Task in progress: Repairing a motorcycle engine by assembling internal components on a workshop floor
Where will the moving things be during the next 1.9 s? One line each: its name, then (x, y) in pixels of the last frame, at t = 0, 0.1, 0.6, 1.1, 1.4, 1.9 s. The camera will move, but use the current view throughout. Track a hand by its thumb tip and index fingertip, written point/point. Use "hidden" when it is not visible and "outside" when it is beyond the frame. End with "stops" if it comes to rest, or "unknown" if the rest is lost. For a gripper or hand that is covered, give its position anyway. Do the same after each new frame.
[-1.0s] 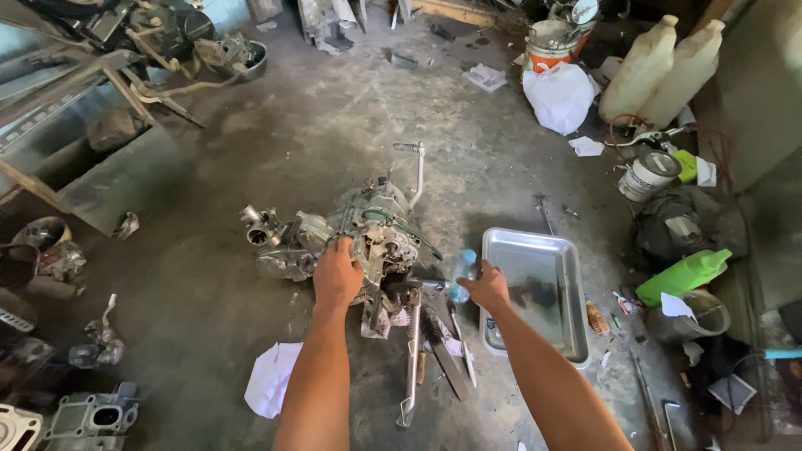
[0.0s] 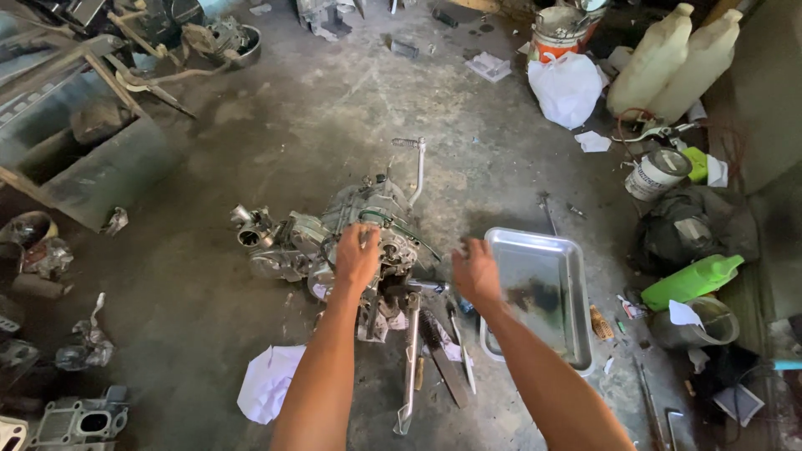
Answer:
left hand: (378, 230)/(374, 233) (385, 227)/(389, 230) (373, 224)/(374, 226) (347, 257)/(339, 239) stops
right hand: (453, 253)/(460, 242) (427, 254)/(428, 239) (400, 253)/(406, 244) (392, 249)/(401, 233) (376, 232)/(373, 223) (375, 237)/(363, 234)

